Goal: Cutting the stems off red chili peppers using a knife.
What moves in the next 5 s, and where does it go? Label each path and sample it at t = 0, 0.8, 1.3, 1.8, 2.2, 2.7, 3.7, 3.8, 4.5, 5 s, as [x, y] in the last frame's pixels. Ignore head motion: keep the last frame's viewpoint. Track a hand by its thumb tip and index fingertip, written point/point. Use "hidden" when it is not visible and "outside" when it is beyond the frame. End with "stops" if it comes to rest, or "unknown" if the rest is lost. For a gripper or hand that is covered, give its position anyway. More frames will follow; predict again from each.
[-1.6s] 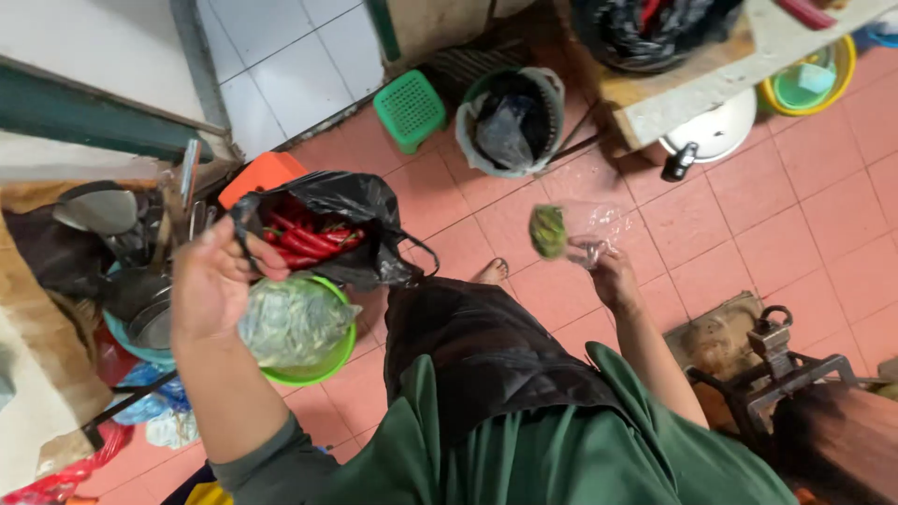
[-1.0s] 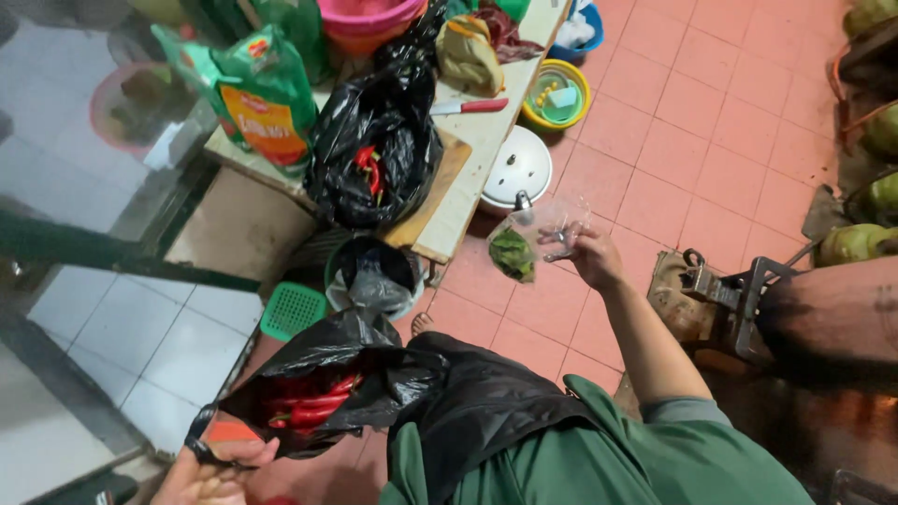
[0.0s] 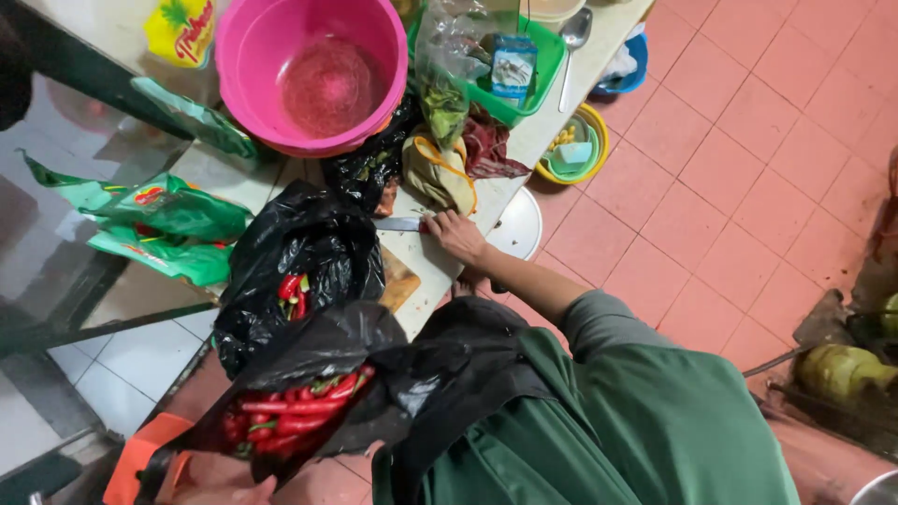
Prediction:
black plastic bag full of red chilies: hidden [440, 249] [414, 271] [393, 322] stops
red-handled knife: [418, 224] [458, 208] [433, 195] [319, 319] [298, 333] [294, 362] [279, 411] [283, 410] [317, 408] [341, 387]
red chili pepper: hidden hidden hidden hidden [265, 374] [287, 395] [270, 400] [265, 400] [258, 412] [256, 424]
right hand: [442, 232]/[429, 214] [469, 246]/[458, 234] [459, 213]/[461, 202] [346, 333]/[339, 322] [324, 346]/[322, 336] [314, 372]/[313, 367] [298, 403]/[269, 393] [300, 410]/[273, 401] [297, 416]/[303, 407] [332, 378]/[316, 374]

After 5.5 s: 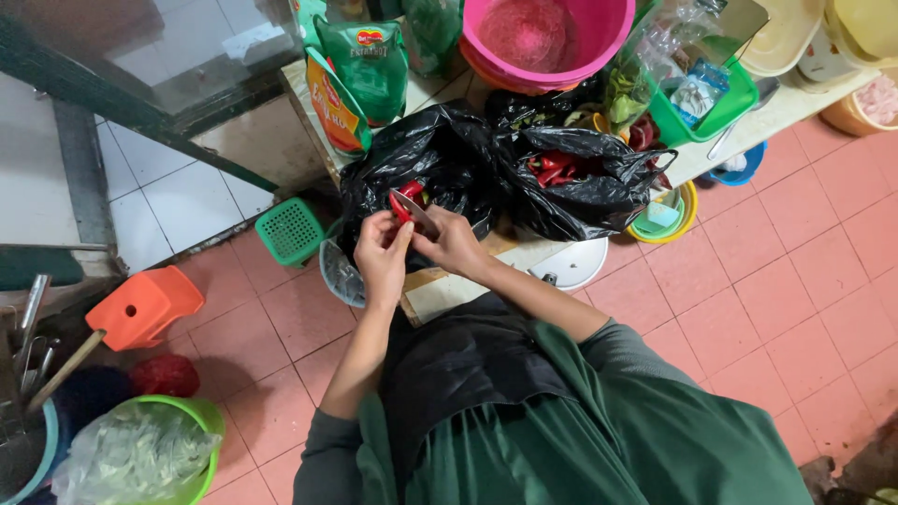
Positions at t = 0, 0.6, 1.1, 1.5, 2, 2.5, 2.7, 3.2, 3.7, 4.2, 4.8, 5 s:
red-handled knife: [435, 233] [436, 236] [443, 243] [444, 245] [436, 240] [457, 221] [479, 248] [510, 241] [469, 183] [444, 200] [439, 219] [437, 218]
red chili pepper: [401, 212] [387, 229] [381, 228] [377, 229] [382, 229] [387, 231] [439, 243] [479, 228] [534, 8] stops
red chili pepper: hidden hidden hidden hidden hidden hidden hidden [403, 194] [407, 192] [413, 219] [398, 205] [404, 205]
left hand: [408, 226]/[397, 220] [389, 222]/[387, 218] [380, 223]/[379, 226] [373, 222]/[373, 225] [376, 225]/[375, 229] [378, 231]/[375, 229] [411, 231]/[406, 220] [391, 192]/[390, 187] [411, 197]/[402, 182] [430, 223]/[412, 209] [409, 209]/[400, 197] [413, 209]/[401, 200]
right hand: [414, 235]/[414, 222] [413, 237]/[409, 220] [413, 242]/[404, 215] [411, 246]/[399, 216] [414, 230]/[404, 210] [436, 214]/[433, 196] [453, 249]/[450, 244] [494, 232]/[499, 228] [445, 183]/[442, 165] [420, 191]/[425, 203] [424, 221]/[422, 202] [424, 220]/[423, 203]

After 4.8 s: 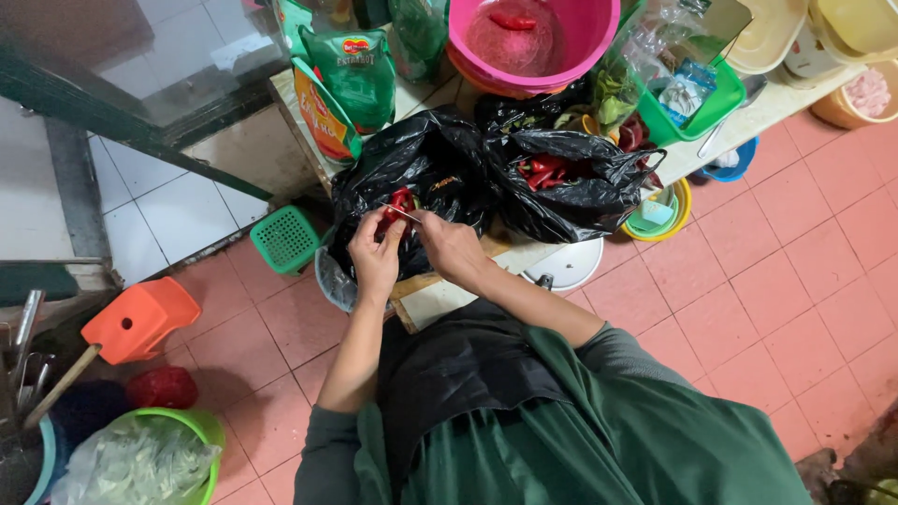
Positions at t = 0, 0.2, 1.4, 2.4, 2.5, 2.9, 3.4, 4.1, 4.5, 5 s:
red-handled knife: [432, 229] [430, 228] [444, 221] [448, 229] [446, 229] [461, 249] [450, 250] [444, 241] [459, 214] [541, 100]
red chili pepper: [391, 216] [398, 217] [415, 218] [414, 238] [413, 240] [396, 234] [393, 233] [381, 229] [418, 207] [553, 10]
left hand: [402, 220]/[393, 208] [406, 220]/[394, 211] [412, 229]/[402, 229] [407, 239]/[395, 213] [402, 236]/[397, 217] [382, 226]/[383, 223] [377, 228]/[378, 228] [359, 233]/[358, 230] [393, 219]/[392, 211] [385, 214]/[385, 211]
right hand: [417, 232]/[415, 212] [417, 230]/[416, 214] [423, 226]/[419, 211] [434, 229]/[417, 213] [434, 229]/[417, 218] [429, 249]/[418, 222] [421, 246]/[412, 221] [429, 228]/[416, 213] [436, 213]/[432, 200] [511, 111]/[519, 93]

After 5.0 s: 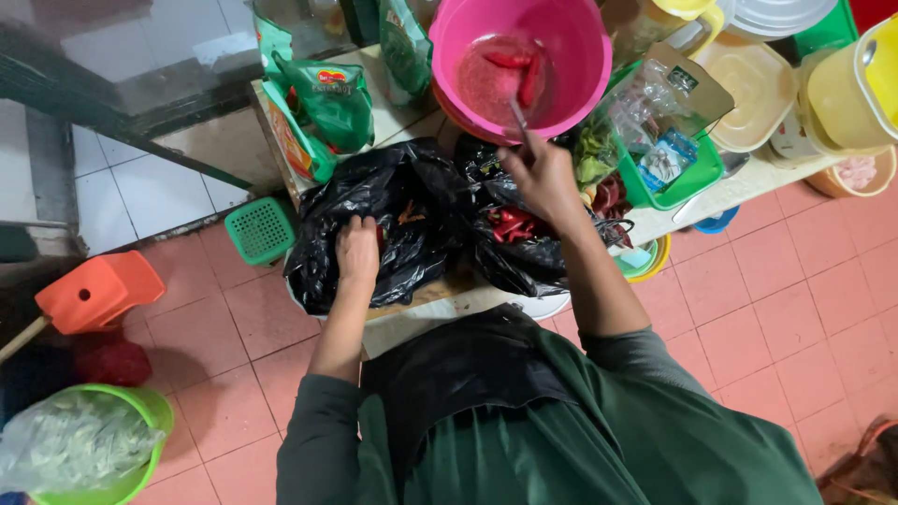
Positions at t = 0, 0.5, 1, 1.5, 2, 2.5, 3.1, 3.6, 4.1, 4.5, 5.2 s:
red-handled knife: [533, 147] [429, 245] [434, 235] [442, 212] [420, 258] [439, 268] [454, 277] [432, 251] [424, 257] [430, 244] [435, 267]
red chili pepper: [379, 234] [374, 233] [394, 246] [393, 244] [377, 234] [365, 237] [369, 240] [395, 239] [385, 237] [398, 252] [382, 242]
left hand: [368, 229]/[368, 225] [356, 253]/[352, 250] [399, 257]/[388, 243] [399, 250]/[396, 231] [387, 241]/[379, 228] [375, 243]/[367, 229] [375, 244]/[369, 231] [401, 249]/[388, 239] [392, 248]/[383, 242] [392, 255]/[391, 231] [371, 242]/[376, 239]
right hand: [501, 155]/[512, 136] [404, 246]/[401, 239] [400, 238]/[403, 242] [419, 215]/[427, 208] [402, 253]/[400, 237] [409, 260]/[419, 255] [418, 269]/[429, 264] [410, 242]/[407, 232] [404, 253]/[396, 230] [418, 243]/[401, 231] [408, 264]/[405, 232]

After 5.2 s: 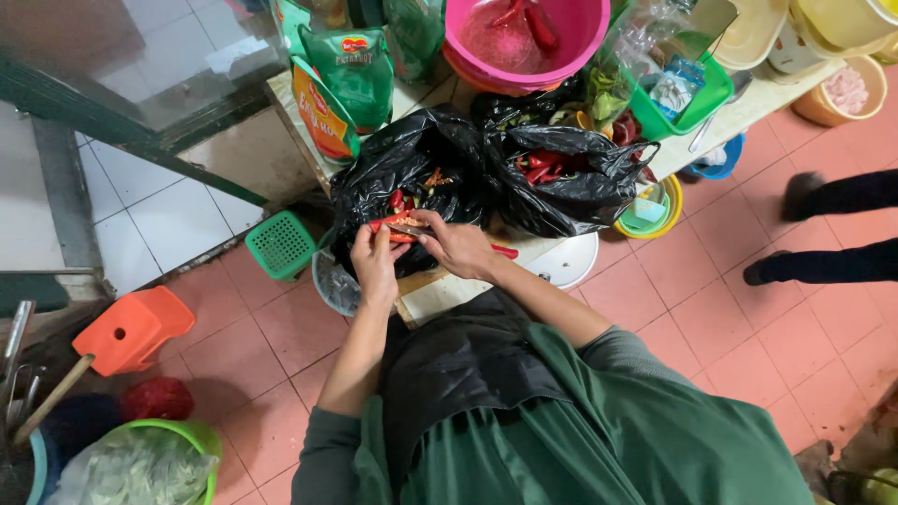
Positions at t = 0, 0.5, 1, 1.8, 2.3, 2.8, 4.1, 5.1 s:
red-handled knife: [449, 240] [440, 237] [438, 235] [436, 249] [448, 229] [451, 226] [449, 197] [441, 184]
red chili pepper: [394, 226] [391, 226] [393, 226] [372, 209] [378, 209] [378, 210] [530, 25] [530, 25]
left hand: [384, 227]/[388, 223] [381, 226]/[385, 223] [381, 225]/[385, 223] [360, 219]/[362, 219] [370, 220]/[369, 215] [371, 215]/[369, 210] [395, 211]/[385, 199] [406, 219]/[396, 206]
right hand: [422, 241]/[416, 210] [416, 231]/[415, 207] [421, 222]/[413, 208] [411, 243]/[406, 218] [428, 216]/[424, 216] [432, 208]/[431, 225] [428, 210]/[420, 186] [418, 190]/[425, 188]

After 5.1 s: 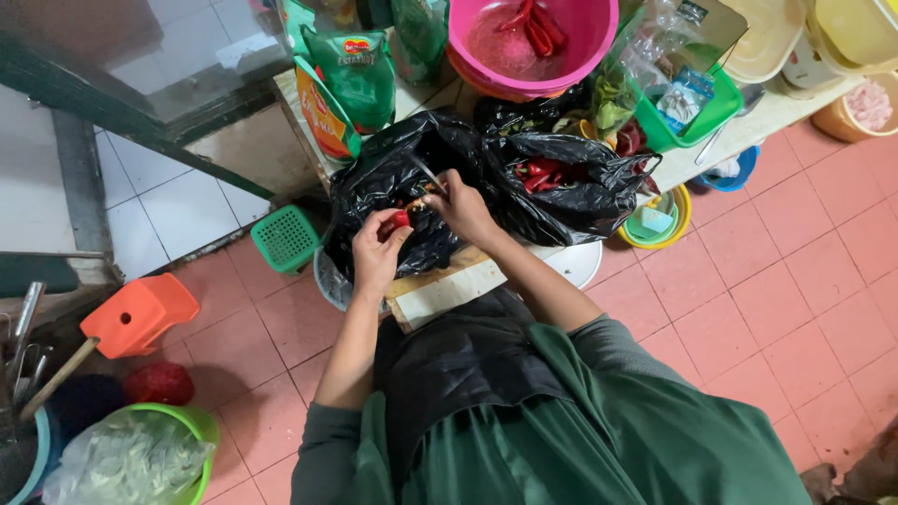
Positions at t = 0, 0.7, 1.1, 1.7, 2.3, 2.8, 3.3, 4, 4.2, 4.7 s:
red-handled knife: [448, 194] [427, 230] [459, 246] [440, 222] [430, 235] [443, 218] [447, 240] [430, 230] [437, 220] [437, 222]
red chili pepper: [397, 219] [391, 224] [380, 219] [407, 206] [390, 215] [405, 224] [389, 214] [387, 216] [395, 212] [474, 63]
left hand: [412, 228]/[403, 215] [403, 225]/[394, 221] [385, 219]/[379, 213] [407, 224]/[396, 213] [400, 227]/[391, 224] [402, 233]/[401, 212] [400, 224]/[381, 204] [401, 225]/[383, 205] [402, 225]/[385, 204] [424, 134]/[411, 106]
right hand: [425, 199]/[431, 197] [412, 235]/[415, 219] [427, 239]/[435, 231] [418, 214]/[415, 211] [418, 238]/[405, 210] [426, 218]/[410, 208] [413, 238]/[402, 211] [411, 225]/[400, 196] [418, 207]/[408, 186] [423, 211]/[415, 194]

